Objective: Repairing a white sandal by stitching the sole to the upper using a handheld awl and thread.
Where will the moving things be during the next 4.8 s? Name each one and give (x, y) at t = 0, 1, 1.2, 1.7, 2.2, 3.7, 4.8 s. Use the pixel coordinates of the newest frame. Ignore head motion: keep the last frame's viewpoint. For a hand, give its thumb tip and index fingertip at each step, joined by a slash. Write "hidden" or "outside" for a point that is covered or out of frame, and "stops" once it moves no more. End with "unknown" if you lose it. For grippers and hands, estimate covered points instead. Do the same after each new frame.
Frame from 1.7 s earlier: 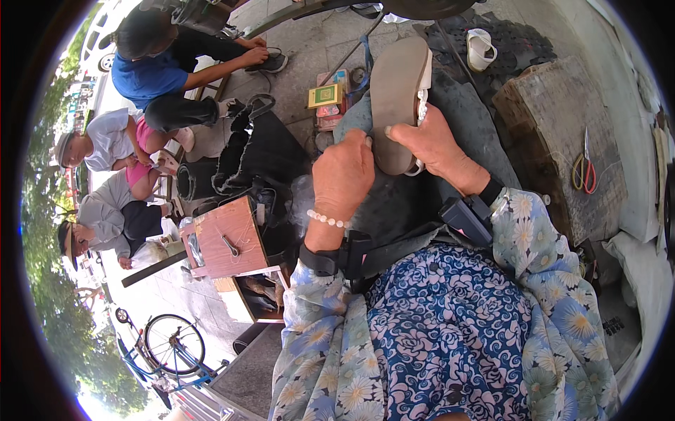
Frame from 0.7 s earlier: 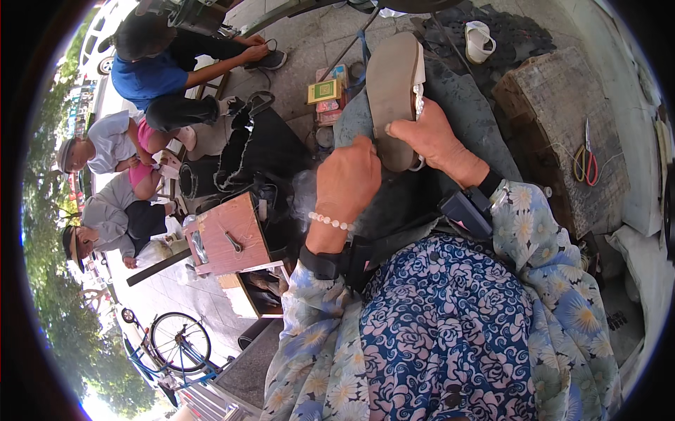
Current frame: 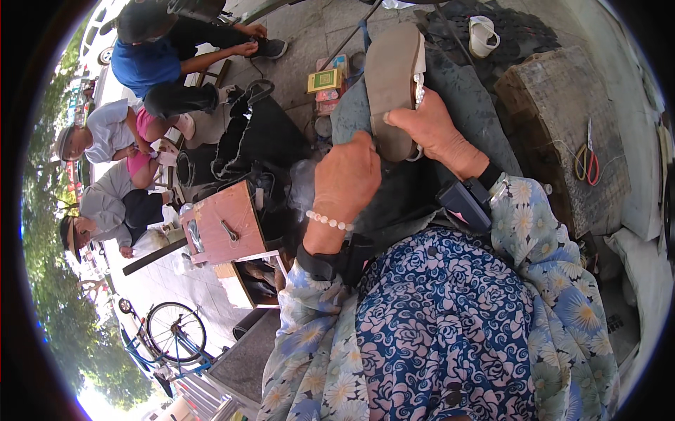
white sandal with tan sole and pearl strap: (394, 88) (398, 88) (399, 87) (401, 85) (399, 80) (397, 80) (412, 82)
left hand: (369, 149)/(362, 151) (374, 154)/(370, 160) (378, 158)/(374, 163) (376, 161)/(376, 168) (385, 129)/(382, 129) (400, 134)/(393, 137) (401, 122)/(395, 127)
right hand: (391, 114)/(383, 94) (394, 113)/(390, 97) (393, 112)/(390, 96) (392, 110)/(389, 92) (399, 88)/(388, 93) (403, 89)/(398, 103) (412, 105)/(398, 100)

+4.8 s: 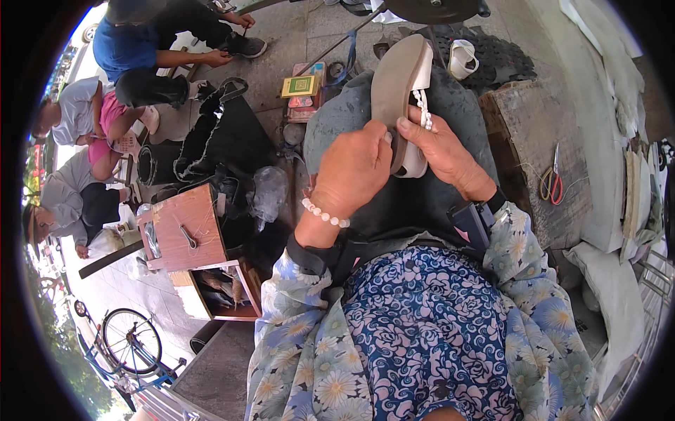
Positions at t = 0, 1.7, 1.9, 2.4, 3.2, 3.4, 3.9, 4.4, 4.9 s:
small knife with red-wrapped handle: (310, 187) (309, 192) (307, 193) (314, 197) (313, 200) (314, 200) (309, 198) (314, 197) (335, 172)
left hand: (387, 138)/(379, 142) (383, 141)/(377, 144) (383, 147)/(376, 150) (387, 159)/(380, 160) (385, 177)/(380, 177) (387, 178)/(381, 179) (381, 168)/(375, 168) (385, 176)/(378, 177) (358, 178)/(344, 157)
right hand: (400, 122)/(384, 116) (402, 121)/(383, 118) (397, 124)/(379, 120) (395, 128)/(379, 120) (397, 126)/(380, 118) (398, 123)/(382, 117) (391, 136)/(381, 112) (393, 134)/(383, 115) (399, 121)/(386, 99)

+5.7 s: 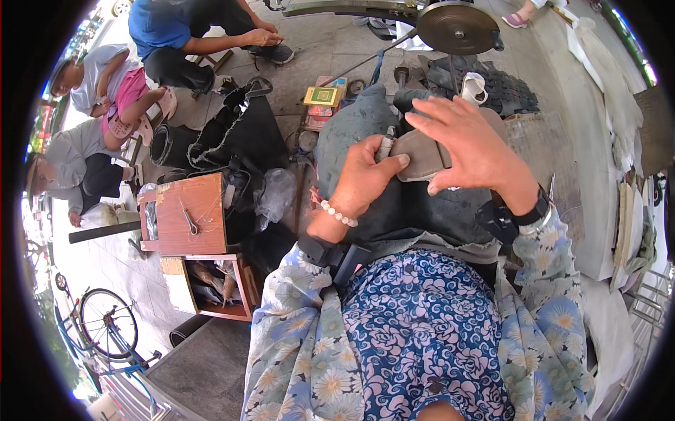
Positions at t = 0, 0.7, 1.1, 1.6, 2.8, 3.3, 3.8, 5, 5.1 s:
white sandal with tan sole and pearl strap: (435, 149) (434, 140) (438, 137) (446, 138) (456, 139) (439, 140) (435, 144) (439, 144) (441, 143)
small knife with red-wrapped handle: (384, 149) (373, 146) (375, 140) hidden (375, 151) (375, 128) hidden hidden hidden
left hand: (403, 153)/(399, 149) (368, 147)/(366, 146) (374, 142)/(366, 139) (371, 149)/(361, 146) (375, 152)/(366, 156) (375, 127)/(364, 131) (370, 139)/(361, 137) (376, 146)/(367, 154) (375, 147)/(366, 156)
right hand: (432, 177)/(413, 120) (415, 177)/(403, 115) (407, 174)/(402, 120) (397, 176)/(395, 129) (415, 169)/(400, 123) (404, 150)/(405, 107) (397, 156)/(403, 118) (393, 151)/(399, 114) (396, 151)/(400, 112)

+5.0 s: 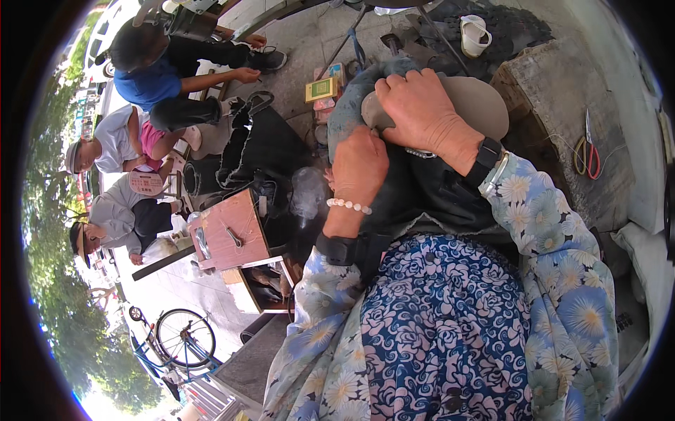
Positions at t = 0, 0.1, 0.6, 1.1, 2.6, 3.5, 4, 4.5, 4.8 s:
white sandal with tan sole and pearl strap: (443, 108) (444, 107) (434, 106) (437, 108) (441, 107) (441, 109) (438, 113) (403, 137) (404, 138)
left hand: (374, 130)/(369, 139) (373, 131)/(369, 141) (360, 113)/(350, 119) (366, 109)/(354, 111) (360, 118)/(353, 126) (373, 131)/(363, 137) (364, 125)/(354, 127) (352, 127)/(346, 134) (358, 128)/(348, 133)
right hand: (395, 129)/(389, 89) (397, 128)/(390, 87) (402, 135)/(387, 87) (400, 133)/(389, 92) (397, 129)/(393, 96) (398, 130)/(398, 98) (409, 130)/(388, 88) (387, 153)/(391, 100) (387, 153)/(391, 104)

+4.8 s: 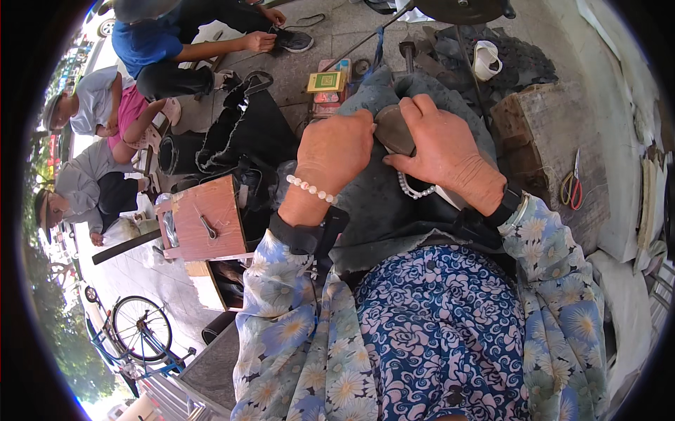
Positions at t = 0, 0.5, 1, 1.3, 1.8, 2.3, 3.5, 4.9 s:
small knife with red-wrapped handle: hidden hidden hidden (350, 140) (373, 121) hidden (367, 129) (363, 139)
left hand: (371, 127)/(359, 130) (370, 136)/(358, 140) (373, 147)/(362, 151) (355, 139)/(353, 145) (369, 121)/(360, 120) (369, 127)/(358, 125) (365, 130)/(355, 132) (363, 139)/(359, 147)

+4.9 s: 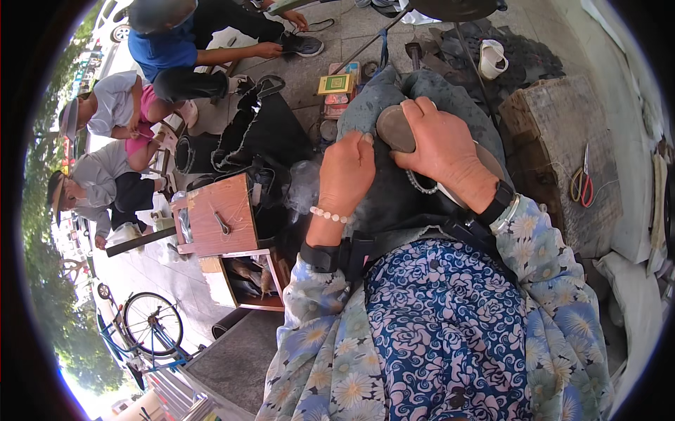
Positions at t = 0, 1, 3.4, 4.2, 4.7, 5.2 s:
white sandal with tan sole and pearl strap: (424, 143) (429, 145) (449, 137) (428, 144) (440, 143) (434, 145)
small knife with red-wrapped handle: (368, 138) hidden (217, 235) (282, 218) (311, 127) hidden
left hand: (368, 137)/(364, 146) (378, 138)/(368, 142) (223, 239)/(220, 240) (280, 220)/(278, 215) (319, 138)/(311, 131) (276, 201)/(267, 189)
right hand: (404, 152)/(412, 115) (406, 156)/(413, 118) (442, 133)/(436, 87) (419, 147)/(421, 92) (434, 144)/(431, 91) (431, 144)/(426, 91)

